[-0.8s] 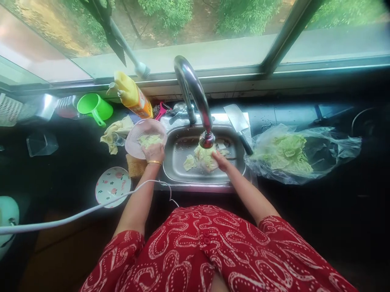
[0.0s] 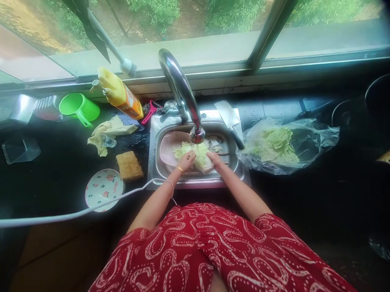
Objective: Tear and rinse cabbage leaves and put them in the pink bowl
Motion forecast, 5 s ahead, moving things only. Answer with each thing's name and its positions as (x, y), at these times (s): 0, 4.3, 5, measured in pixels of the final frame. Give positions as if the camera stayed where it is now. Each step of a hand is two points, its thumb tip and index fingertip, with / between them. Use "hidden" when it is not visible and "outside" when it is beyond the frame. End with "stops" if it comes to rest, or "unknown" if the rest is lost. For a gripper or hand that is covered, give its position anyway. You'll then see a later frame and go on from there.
pink bowl: (176, 150) (136, 138) (136, 138)
small cabbage head: (203, 158) (197, 154) (197, 165)
broad pale cabbage leaf: hidden (179, 148) (187, 150)
left hand: (194, 155)/(192, 150) (174, 156)/(167, 148) unknown
right hand: (205, 152)/(205, 152) (199, 158)/(201, 148) (190, 142)/(192, 140)

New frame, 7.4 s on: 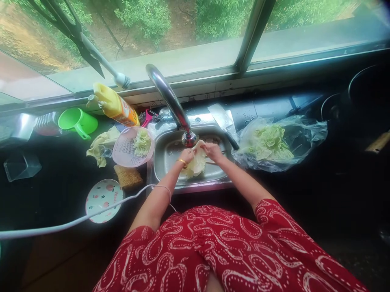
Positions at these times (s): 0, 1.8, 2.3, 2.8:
broad pale cabbage leaf: (196, 160) (197, 151) (198, 146) (200, 147)
left hand: (196, 150)/(196, 154) (199, 145)/(198, 146) (203, 157)/(201, 146) (200, 155)/(202, 151)
right hand: (201, 146)/(203, 150) (195, 149)/(194, 152) (196, 145)/(193, 145) (199, 144)/(195, 144)

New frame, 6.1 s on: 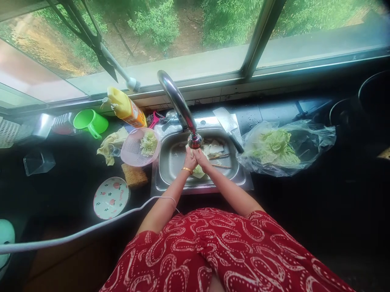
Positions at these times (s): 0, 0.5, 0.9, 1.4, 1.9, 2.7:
small cabbage head: (199, 172) (199, 172) (199, 172) (198, 163) hidden hidden
broad pale cabbage leaf: (193, 150) (185, 153) (133, 142) (141, 153) stops
left hand: (197, 152)/(195, 147) (187, 153)/(186, 149) (141, 139)/(138, 137) (188, 156)/(188, 150) unknown
right hand: (193, 150)/(193, 148) (186, 146)/(182, 148) (183, 153)/(183, 146) (203, 161)/(204, 155) (206, 148)/(202, 151) (210, 155)/(204, 153)

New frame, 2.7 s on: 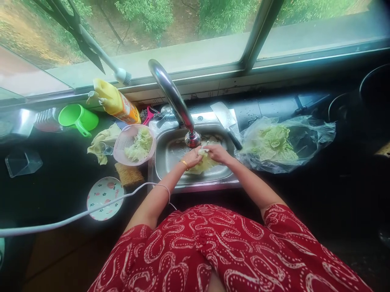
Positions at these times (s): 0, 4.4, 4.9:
pale cabbage leaf: (203, 160) (197, 158) (196, 150)
right hand: (208, 152)/(201, 150) (194, 163)/(196, 162) (196, 146)/(197, 146)

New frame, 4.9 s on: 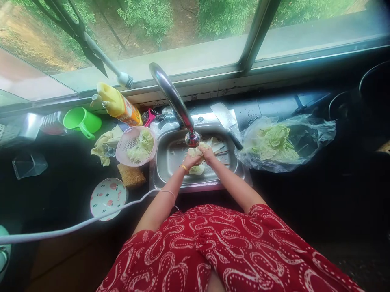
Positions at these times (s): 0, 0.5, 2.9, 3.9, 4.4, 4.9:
small cabbage head: (197, 170) (197, 170) (196, 161) (199, 156) (201, 167) (201, 167)
pale cabbage leaf: (197, 151) (199, 151) (136, 147) stops
yellowish cabbage leaf: hidden hidden hidden hidden (186, 157) (202, 162)
right hand: (197, 147)/(199, 147) (200, 143)/(202, 145) (197, 150)/(194, 159) (206, 150)/(207, 146) (200, 159)/(195, 152) (201, 149)/(201, 153)

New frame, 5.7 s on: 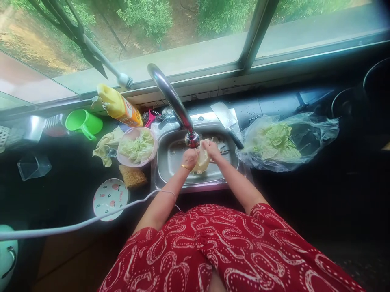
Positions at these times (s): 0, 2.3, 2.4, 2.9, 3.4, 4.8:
yellowish cabbage leaf: (202, 158) (192, 162) (190, 162) (183, 169) (186, 168) (195, 154)
left hand: (198, 151)/(198, 155) (190, 150)/(188, 152) (190, 150)/(189, 151) (191, 156)/(188, 160) unknown
right hand: (202, 142)/(202, 146) (206, 147)/(203, 145) (202, 149)/(200, 145) (191, 155)/(190, 157) (192, 157)/(193, 158) unknown

